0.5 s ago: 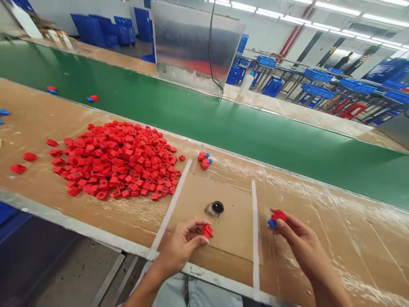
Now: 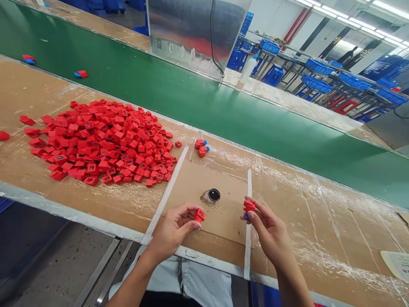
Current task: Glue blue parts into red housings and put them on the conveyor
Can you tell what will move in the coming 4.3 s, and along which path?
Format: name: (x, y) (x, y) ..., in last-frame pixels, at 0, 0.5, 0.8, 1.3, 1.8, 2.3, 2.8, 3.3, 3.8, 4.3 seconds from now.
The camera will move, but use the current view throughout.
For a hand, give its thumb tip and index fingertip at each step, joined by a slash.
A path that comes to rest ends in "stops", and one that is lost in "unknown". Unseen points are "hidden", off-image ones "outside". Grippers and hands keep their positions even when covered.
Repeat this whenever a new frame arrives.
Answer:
red housing with blue part: (249, 207) (230, 199) (227, 201) (225, 200) (223, 200) (225, 194) (214, 215) (211, 220) (209, 227) (209, 222)
small red square housing: (199, 216) (200, 215) (201, 215) (201, 215) (201, 216) (202, 216) (202, 217) (202, 221) (201, 226) (202, 222)
left hand: (202, 222)/(203, 214) (204, 223)/(204, 214) (204, 223)/(205, 215) (204, 223)/(205, 214) (204, 222)/(206, 214) (203, 223)/(206, 213) (204, 224)/(208, 213) (204, 228)/(210, 222) (203, 231)/(209, 231) (204, 227)/(209, 227)
right hand: (249, 211)/(244, 198) (230, 203)/(229, 195) (226, 205)/(225, 196) (225, 205)/(223, 197) (224, 205)/(221, 197) (225, 199)/(222, 189) (215, 220)/(212, 210) (212, 226)/(208, 219) (212, 230)/(205, 228) (212, 226)/(208, 231)

